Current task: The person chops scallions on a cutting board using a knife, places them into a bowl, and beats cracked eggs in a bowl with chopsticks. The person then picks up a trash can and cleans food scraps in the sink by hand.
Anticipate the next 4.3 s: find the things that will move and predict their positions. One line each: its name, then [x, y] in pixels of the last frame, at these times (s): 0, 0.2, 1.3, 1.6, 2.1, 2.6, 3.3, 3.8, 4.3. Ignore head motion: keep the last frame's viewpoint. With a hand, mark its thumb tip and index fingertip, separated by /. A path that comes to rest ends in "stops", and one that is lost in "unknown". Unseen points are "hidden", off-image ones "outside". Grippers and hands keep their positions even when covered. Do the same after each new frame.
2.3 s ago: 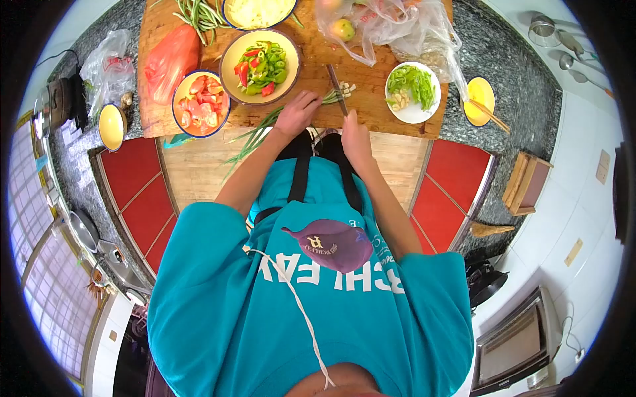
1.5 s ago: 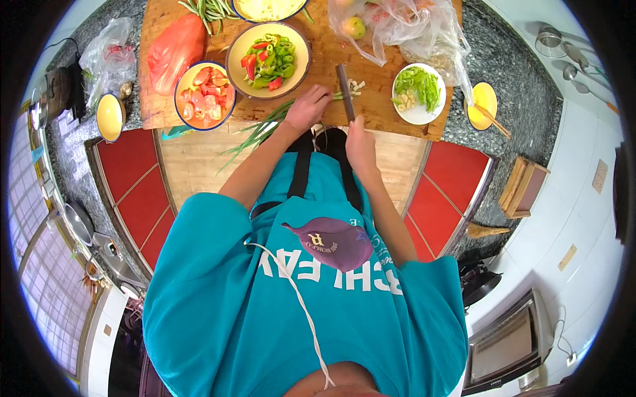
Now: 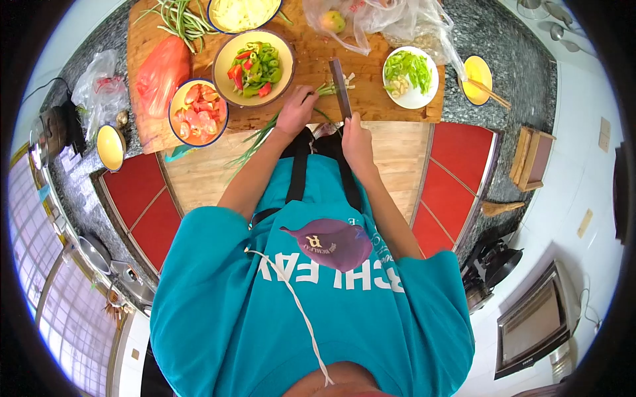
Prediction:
steel cleaver knife: [341, 88] [339, 93] [331, 89] [328, 84] [334, 92] [331, 87] [319, 73] [331, 90] [320, 74]
right hand: [345, 121]/[350, 122] [347, 125]/[352, 126] [339, 122]/[345, 118] [337, 117]/[341, 114] [343, 126]/[348, 123] [340, 121]/[345, 120] [326, 104]/[333, 100] [340, 122]/[345, 123] [329, 106]/[334, 102]

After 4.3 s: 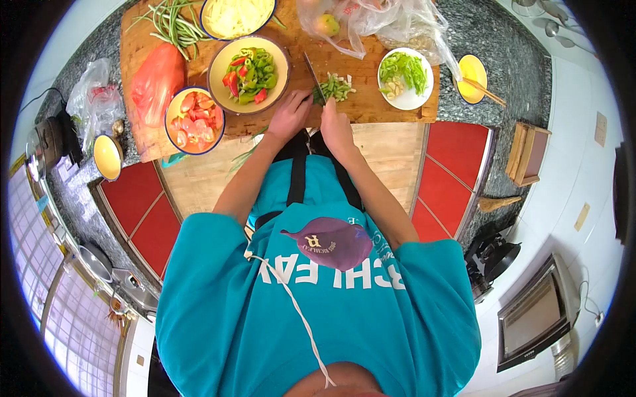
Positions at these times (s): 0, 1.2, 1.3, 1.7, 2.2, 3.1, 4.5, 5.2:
steel cleaver knife: [315, 78] [315, 75] [323, 80] [324, 100] [322, 102] [320, 95] [323, 93] [317, 83]
left hand: [309, 107]/[311, 98] [304, 107]/[308, 97] [306, 107]/[306, 101] [309, 104]/[309, 99] [298, 115]/[301, 101] stops
right hand: [325, 111]/[330, 107] [323, 105]/[328, 103] [330, 114]/[335, 113] [332, 132]/[338, 132] [331, 133]/[337, 130] [330, 129]/[335, 124] [331, 127]/[338, 127] [324, 115]/[331, 116]

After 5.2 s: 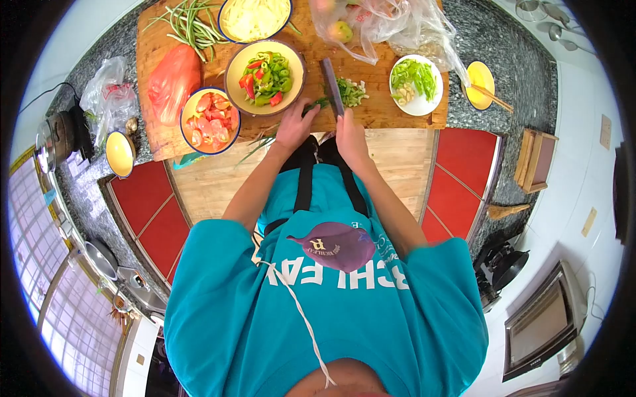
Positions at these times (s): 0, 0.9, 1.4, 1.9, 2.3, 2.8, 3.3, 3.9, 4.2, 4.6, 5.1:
steel cleaver knife: [332, 86] [330, 102] [339, 102] [333, 104] [336, 92] [325, 84] [330, 102] [339, 97] [331, 105] [341, 93] [329, 103]
green scallions: [304, 111] [304, 114] [309, 109] [305, 111] [309, 108] [310, 108] [310, 109] [317, 107] [314, 110] [320, 107] [312, 111]
left hand: [309, 118]/[318, 107] [310, 119]/[319, 106] [320, 106]/[321, 102] [308, 116]/[313, 104] [312, 115]/[318, 105] [313, 118]/[322, 103] [311, 115]/[314, 107] [322, 113]/[326, 104] [320, 115]/[322, 107] [326, 111]/[328, 101] [313, 117]/[317, 108]
right hand: [339, 118]/[344, 119] [337, 134]/[343, 129] [346, 134]/[352, 136] [342, 137]/[348, 130] [341, 124]/[348, 124] [332, 117]/[337, 114] [340, 139]/[345, 134] [344, 131]/[351, 130] [341, 140]/[344, 134] [347, 127]/[353, 125] [338, 136]/[342, 131]

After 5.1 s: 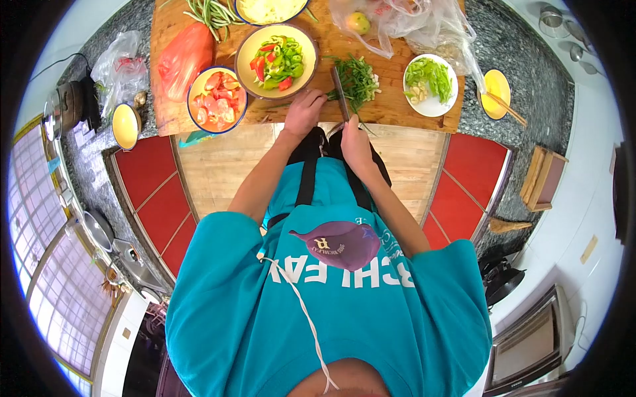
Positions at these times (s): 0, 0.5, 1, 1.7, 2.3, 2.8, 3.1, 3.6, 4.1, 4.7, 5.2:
steel cleaver knife: [340, 93] [343, 92] [342, 83] [344, 78] [334, 93] [342, 79] [339, 87] [332, 76] [354, 84] [337, 95] [349, 84]
green scallions: [321, 99] [326, 98] [324, 101] [329, 95] [322, 95] [329, 92] [329, 95] [350, 81] [359, 84] stops
left hand: [322, 106]/[326, 97] [328, 103]/[331, 96] [318, 107]/[322, 94] [324, 104]/[327, 95] [318, 104]/[318, 95] [324, 100]/[324, 93] [315, 106]/[313, 93] [317, 105]/[318, 101] [328, 99]/[325, 92] [321, 104]/[317, 98] [313, 107]/[310, 103]
right hand: [345, 128]/[350, 123] [348, 126]/[354, 125] [345, 117]/[352, 115] [344, 111]/[350, 110] [339, 126]/[345, 124] [343, 111]/[349, 110] [343, 122]/[349, 121] [335, 109]/[342, 104] [353, 117]/[359, 113] [341, 128]/[347, 125] [350, 117]/[355, 118]

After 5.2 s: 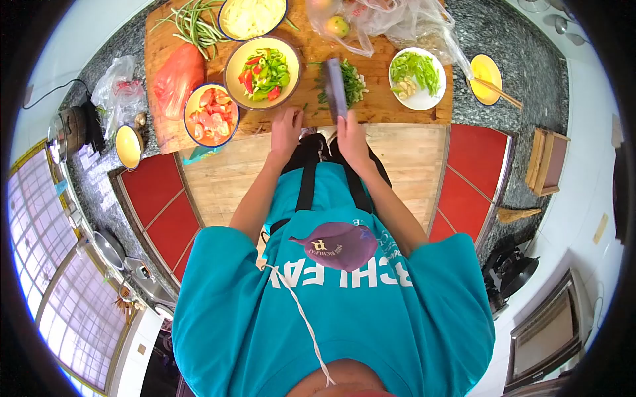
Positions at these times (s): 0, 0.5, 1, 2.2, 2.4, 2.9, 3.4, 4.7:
steel cleaver knife: [335, 87] [375, 99] [372, 93] [372, 92] [371, 89] [403, 98] [442, 111] [430, 105]
green scallions: [347, 83] [347, 83] [347, 83] [359, 82] [364, 84] [398, 93] [441, 100] [429, 92]
left hand: [303, 114]/[300, 110] [321, 97]/[315, 97] [336, 48]/[334, 30] [364, 75]/[357, 58] [374, 80]/[368, 65] [406, 92]/[410, 83] [446, 103]/[450, 96] [412, 74]/[417, 66]
right hand: [339, 119]/[345, 119] [374, 128]/[378, 131] [373, 120]/[377, 124] [371, 114]/[369, 122] [364, 113]/[363, 121] [383, 118]/[376, 123] [423, 125]/[420, 129] [418, 129]/[412, 134]

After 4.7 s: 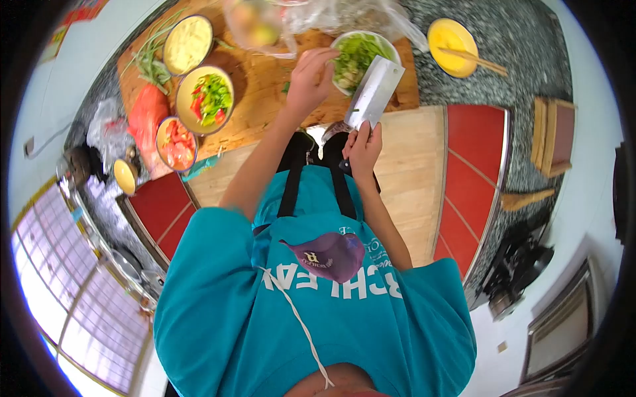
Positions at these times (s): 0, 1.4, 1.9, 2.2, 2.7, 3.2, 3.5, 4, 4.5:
steel cleaver knife: [375, 92] [320, 112] [315, 104] [310, 100] [404, 85] [359, 89] [311, 108] [299, 108] [361, 99]
left hand: [333, 65]/[338, 53] [299, 96]/[301, 85] [312, 105]/[311, 97] [306, 102]/[305, 94] [395, 79]/[398, 72] [296, 100]/[292, 89] [283, 121]/[280, 109] [287, 104]/[285, 100] [357, 94]/[357, 80]
right hand: [364, 123]/[359, 129] [309, 134]/[305, 140] [300, 130]/[295, 134] [297, 129]/[294, 136] [390, 110]/[384, 119] [357, 120]/[353, 129] [317, 135]/[315, 142] [295, 136]/[293, 142] [343, 131]/[336, 135]

